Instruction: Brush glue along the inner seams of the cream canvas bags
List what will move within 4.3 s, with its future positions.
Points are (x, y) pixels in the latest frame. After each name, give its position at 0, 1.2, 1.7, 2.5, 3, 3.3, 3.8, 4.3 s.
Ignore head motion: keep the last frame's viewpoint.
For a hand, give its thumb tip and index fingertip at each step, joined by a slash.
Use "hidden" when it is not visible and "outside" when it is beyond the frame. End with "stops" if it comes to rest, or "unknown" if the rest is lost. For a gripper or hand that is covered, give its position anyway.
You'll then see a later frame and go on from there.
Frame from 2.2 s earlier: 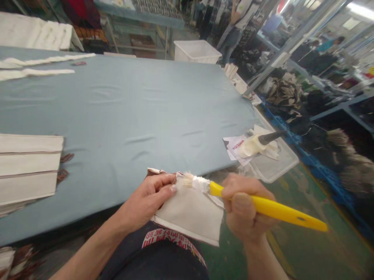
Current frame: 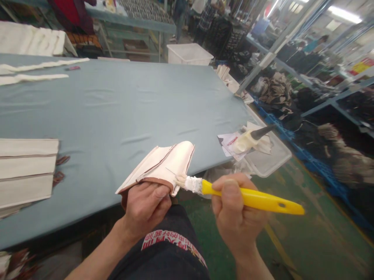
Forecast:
yellow-handled glue brush: (237, 194) (239, 179) (212, 159) (234, 189) (225, 203) (216, 212) (204, 216) (221, 209)
cream canvas bag with brown trim: (161, 171) (168, 169) (180, 182) (162, 190) (162, 178) (166, 176) stops
left hand: (163, 189)/(174, 198) (165, 183)/(174, 188) (167, 166)/(179, 170) (165, 194)/(164, 209) (163, 189)/(171, 194) (163, 189)/(173, 189) stops
right hand: (222, 184)/(211, 193) (236, 167)/(221, 177) (212, 154)/(203, 155) (230, 177)/(215, 185) (218, 186)/(206, 199) (200, 197)/(193, 206) (198, 199)/(190, 209) (208, 192)/(199, 199)

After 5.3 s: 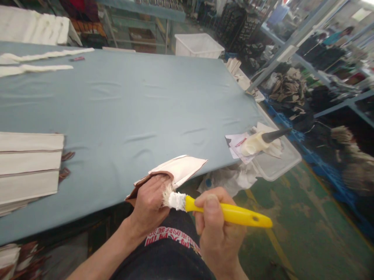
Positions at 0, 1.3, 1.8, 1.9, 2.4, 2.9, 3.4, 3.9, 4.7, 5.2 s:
yellow-handled glue brush: (215, 210) (255, 223) (255, 217) (232, 206) (210, 203) (204, 213) (216, 234) (208, 237) (180, 232) (135, 249)
cream canvas bag with brown trim: (171, 173) (194, 212) (192, 210) (189, 214) (175, 200) (173, 206) (168, 210) (170, 215) (161, 200) (149, 197)
left hand: (169, 188)/(178, 191) (195, 208)/(201, 203) (187, 204)/(194, 198) (185, 202)/(192, 198) (175, 193)/(183, 184) (173, 200)/(181, 188) (158, 200)/(168, 190) (165, 213)/(176, 192) (155, 202)/(163, 182) (150, 209)/(151, 208)
right hand: (210, 189)/(199, 202) (238, 214)/(225, 215) (227, 199)/(214, 202) (219, 195)/(209, 200) (203, 200)/(195, 207) (192, 204)/(184, 208) (202, 229)/(196, 227) (192, 230)/(186, 230) (176, 226)/(166, 229) (120, 240)/(116, 237)

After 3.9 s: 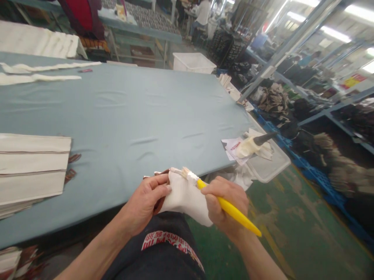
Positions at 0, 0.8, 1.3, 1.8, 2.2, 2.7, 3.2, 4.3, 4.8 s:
yellow-handled glue brush: (217, 199) (194, 204) (163, 210) (169, 215) (166, 214) (178, 204) (217, 180) (231, 157) (240, 154)
cream canvas bag with brown trim: (183, 196) (173, 186) (165, 181) (169, 188) (162, 186) (167, 187) (186, 186) (213, 175) (221, 170)
left hand: (179, 191)/(185, 179) (170, 185)/(174, 173) (167, 189)/(167, 190) (161, 191)/(169, 182) (152, 191)/(162, 185) (153, 195)/(165, 180) (180, 185)/(186, 172) (210, 179)/(217, 176) (218, 173)/(226, 169)
right hand: (205, 194)/(200, 199) (190, 201)/(183, 201) (150, 205)/(146, 203) (160, 209)/(154, 207) (156, 211)/(152, 214) (182, 193)/(173, 200) (215, 176)/(205, 184) (229, 145)/(222, 159) (240, 141)/(231, 155)

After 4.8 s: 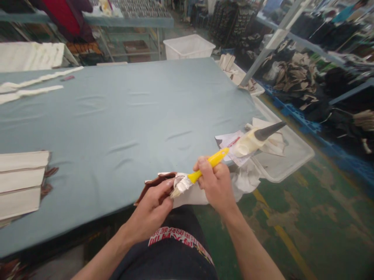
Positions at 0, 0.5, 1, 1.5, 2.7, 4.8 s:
yellow-handled glue brush: (200, 173) (209, 171) (201, 163) (174, 163) (171, 127) (132, 157)
cream canvas bag with brown trim: (180, 191) (192, 198) (184, 196) (166, 191) (111, 155) (6, 195)
left hand: (174, 197)/(188, 190) (186, 202)/(198, 196) (170, 197)/(178, 187) (149, 189)/(162, 176) (71, 191)/(84, 172) outside
right hand: (198, 155)/(192, 172) (204, 159)/(197, 175) (200, 155)/(190, 166) (172, 150)/(169, 160) (169, 121)/(169, 126) (127, 147)/(138, 156)

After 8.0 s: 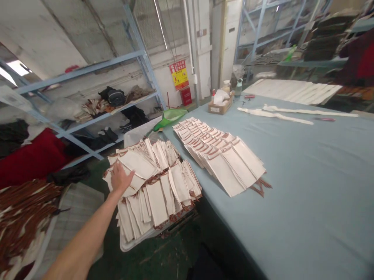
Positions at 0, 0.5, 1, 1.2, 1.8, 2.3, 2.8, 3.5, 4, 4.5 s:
cream canvas bag with brown trim: (130, 177) (133, 181) (188, 202) (255, 255) hidden hidden hidden hidden hidden hidden
left hand: (134, 169)/(127, 162) (131, 166)/(128, 165) (176, 194)/(167, 203) (233, 243)/(217, 249) outside unknown

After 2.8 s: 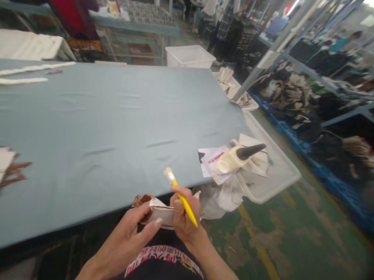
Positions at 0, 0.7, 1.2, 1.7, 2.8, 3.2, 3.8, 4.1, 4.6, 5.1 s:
yellow-handled glue brush: (180, 195) (244, 174) (230, 169) (231, 174) (239, 179) (239, 187) (220, 191) (163, 212) (89, 252) (62, 266)
cream canvas bag with brown trim: (164, 214) (173, 203) (171, 199) (174, 201) (178, 201) (183, 201) (161, 207) (136, 216) (84, 240) (57, 250)
left hand: (161, 215)/(162, 222) (169, 204)/(172, 205) (168, 201)/(171, 197) (171, 203)/(174, 199) (178, 204)/(180, 202) (178, 203)/(179, 201) (153, 215)/(165, 208) (120, 238)/(130, 246) outside outside
right hand: (179, 200)/(171, 190) (243, 167)/(245, 167) (226, 166)/(229, 165) (225, 173)/(226, 170) (235, 176)/(233, 174) (239, 182)/(236, 181) (230, 182)/(219, 187) (168, 198)/(164, 208) (91, 224)/(102, 235) (59, 246)/(76, 254)

